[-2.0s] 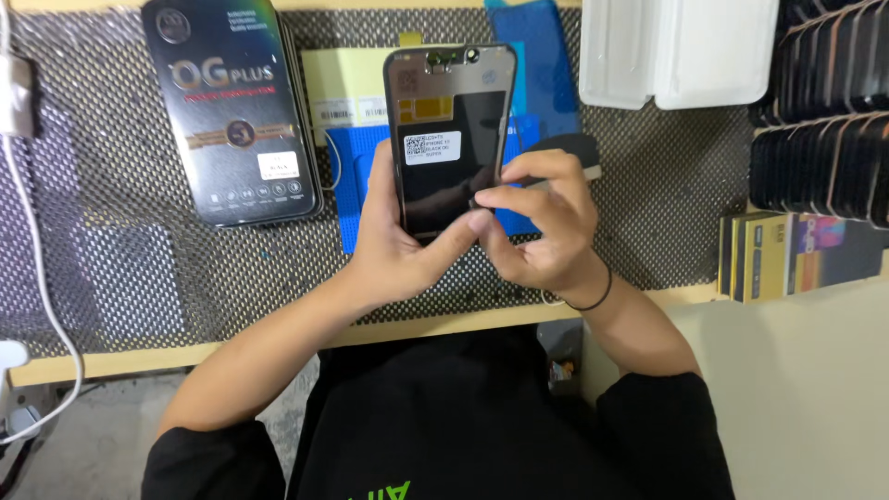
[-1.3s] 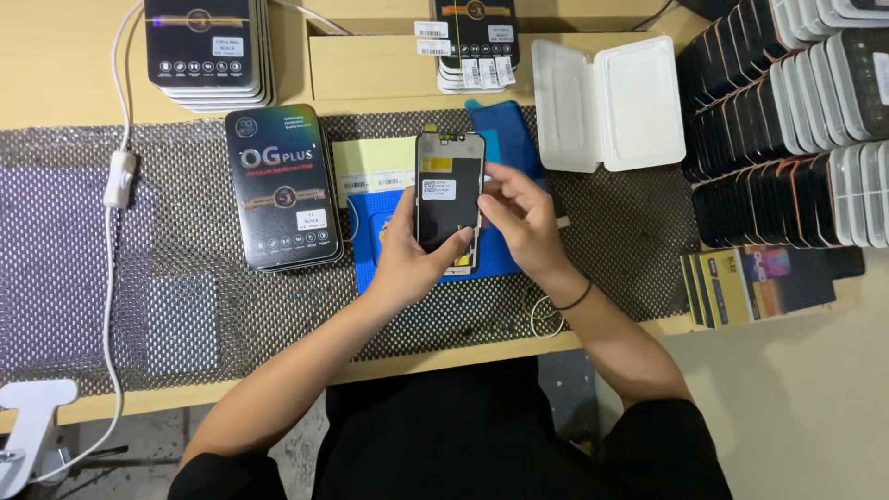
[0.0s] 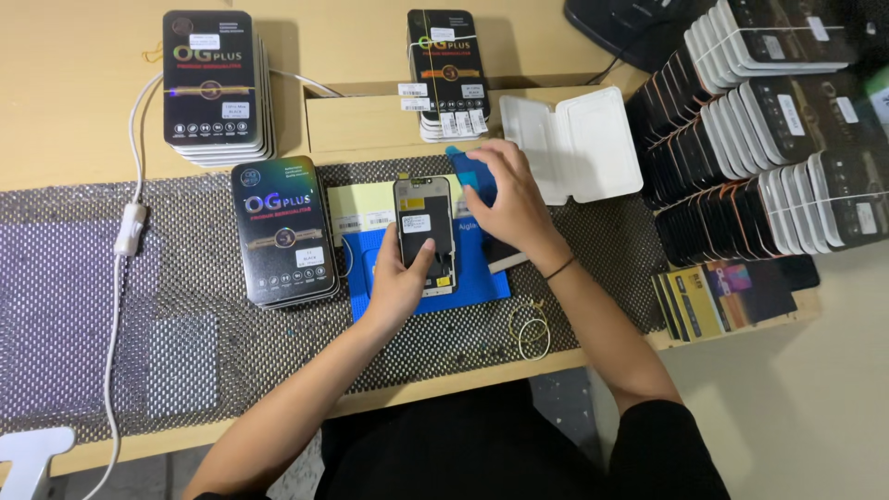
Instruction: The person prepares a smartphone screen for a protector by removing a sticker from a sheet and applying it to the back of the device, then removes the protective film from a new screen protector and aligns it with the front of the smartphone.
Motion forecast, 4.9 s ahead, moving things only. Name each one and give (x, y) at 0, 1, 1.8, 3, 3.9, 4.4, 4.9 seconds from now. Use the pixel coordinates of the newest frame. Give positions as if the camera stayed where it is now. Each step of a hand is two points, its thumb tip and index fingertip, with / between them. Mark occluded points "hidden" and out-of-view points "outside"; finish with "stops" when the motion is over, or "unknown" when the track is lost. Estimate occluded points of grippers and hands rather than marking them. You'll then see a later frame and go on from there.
smartphone screen assembly: (425, 233) (427, 237) (446, 244) (437, 269) stops
small white barcode sticker: (478, 121) (501, 124) (489, 171) (467, 202) (444, 233) (442, 233) (445, 225)
clear protective film with white label: (424, 231) (425, 233) (444, 243) (435, 265) stops
left hand: (429, 239)/(422, 221) (432, 242)/(424, 220) (451, 254)/(446, 232) (415, 241)/(419, 261) stops
right hand: (468, 185)/(468, 153) (491, 122)/(503, 127) (470, 209)/(476, 189) (462, 229)/(458, 221) (437, 251)/(428, 244) (427, 256)/(426, 245) (427, 255)/(428, 238)

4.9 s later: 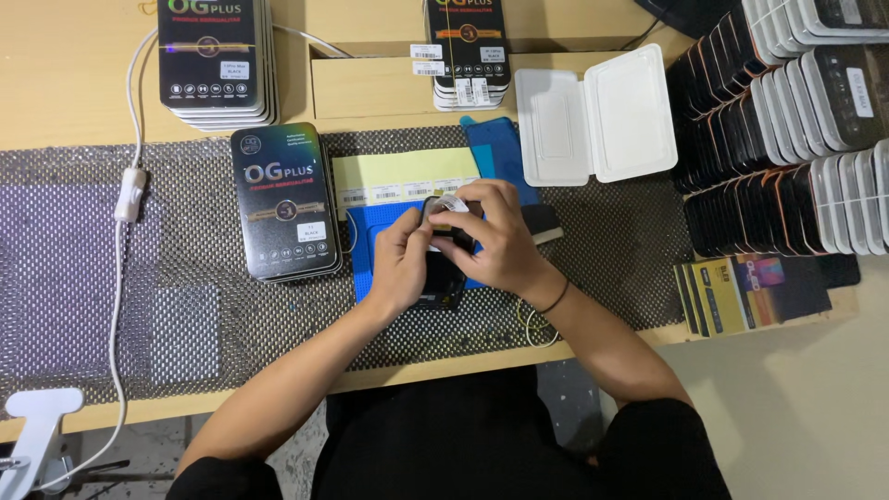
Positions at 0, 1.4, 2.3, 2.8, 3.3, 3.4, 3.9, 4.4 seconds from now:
smartphone screen assembly: (442, 254) (442, 251) (467, 228) (456, 215) (437, 198) (436, 196) stops
small white barcode sticker: (453, 204) (453, 207) (488, 180) (482, 197) (466, 223) (462, 226) (457, 241) (464, 239)
clear protective film with white label: (440, 251) (438, 248) (465, 223) (457, 209) (443, 219) (442, 223) (441, 233) (443, 243)
left hand: (424, 225)/(426, 247) (426, 232)/(425, 245) (464, 267)/(444, 196) (456, 251)/(429, 184) (437, 234)/(421, 177) (436, 235)/(425, 185) (437, 235)/(435, 211) (447, 231)/(443, 223)
right hand: (433, 236)/(434, 218) (430, 234)/(432, 225) (468, 204)/(472, 203) (463, 215)/(464, 216) (444, 238)/(453, 238) (442, 242)/(451, 242) (439, 256)/(445, 255) (447, 265)/(454, 256)

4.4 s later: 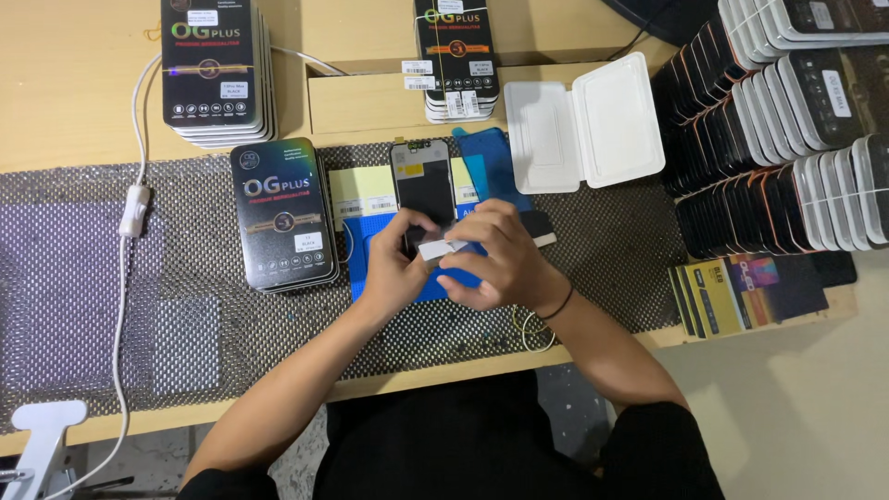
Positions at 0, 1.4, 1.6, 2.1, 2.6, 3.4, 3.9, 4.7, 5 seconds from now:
smartphone screen assembly: (425, 199) (449, 214) (449, 213) (445, 213) (459, 225) (447, 215) (438, 211) stops
small white barcode sticker: (456, 244) (455, 227) (453, 224) (448, 225) (463, 235) (453, 225) (445, 221) stops
clear protective film with white label: (436, 249) (460, 270) (458, 270) (454, 269) (462, 279) (452, 262) (436, 217) stops
left hand: (440, 237)/(436, 230) (446, 253)/(458, 253) (444, 252)/(456, 254) (444, 249)/(454, 250) (450, 258)/(463, 263) (444, 256)/(453, 245) (441, 245)/(434, 212) (437, 230)/(420, 193) (406, 217)/(418, 202)
right hand: (440, 270)/(446, 261) (448, 229)/(455, 201) (449, 228)/(472, 190) (459, 223)/(468, 201) (452, 239)/(448, 231) (470, 221)/(462, 218) (478, 211)/(454, 212) (450, 225)/(446, 224) (456, 223)/(447, 212)

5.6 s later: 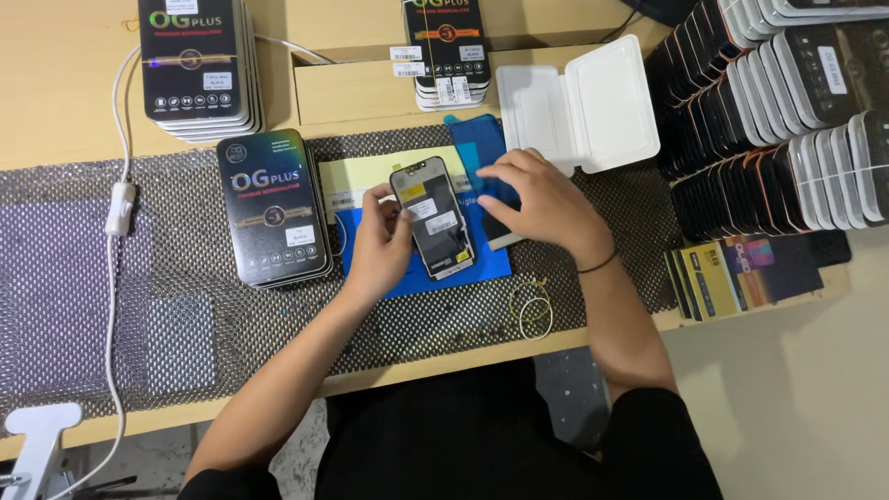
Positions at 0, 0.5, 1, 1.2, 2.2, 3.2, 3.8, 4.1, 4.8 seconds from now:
black hand stamp with pale base: (500, 222) (508, 220) (513, 212) (519, 192) (490, 190) (482, 204) (474, 211) (480, 211) (474, 216)
left hand: (403, 212)/(400, 189) (402, 219)/(386, 186) (394, 189)/(382, 195) (399, 205)/(383, 182) (443, 254)/(422, 198) (436, 257)/(426, 197) stops
right hand: (485, 200)/(479, 176) (499, 248)/(499, 200) (504, 233)/(511, 212) (508, 208)/(513, 192) (479, 204)/(477, 169) (473, 207)/(477, 193) (460, 213)/(469, 210) (469, 214)/(480, 215) (460, 217)/(470, 217)

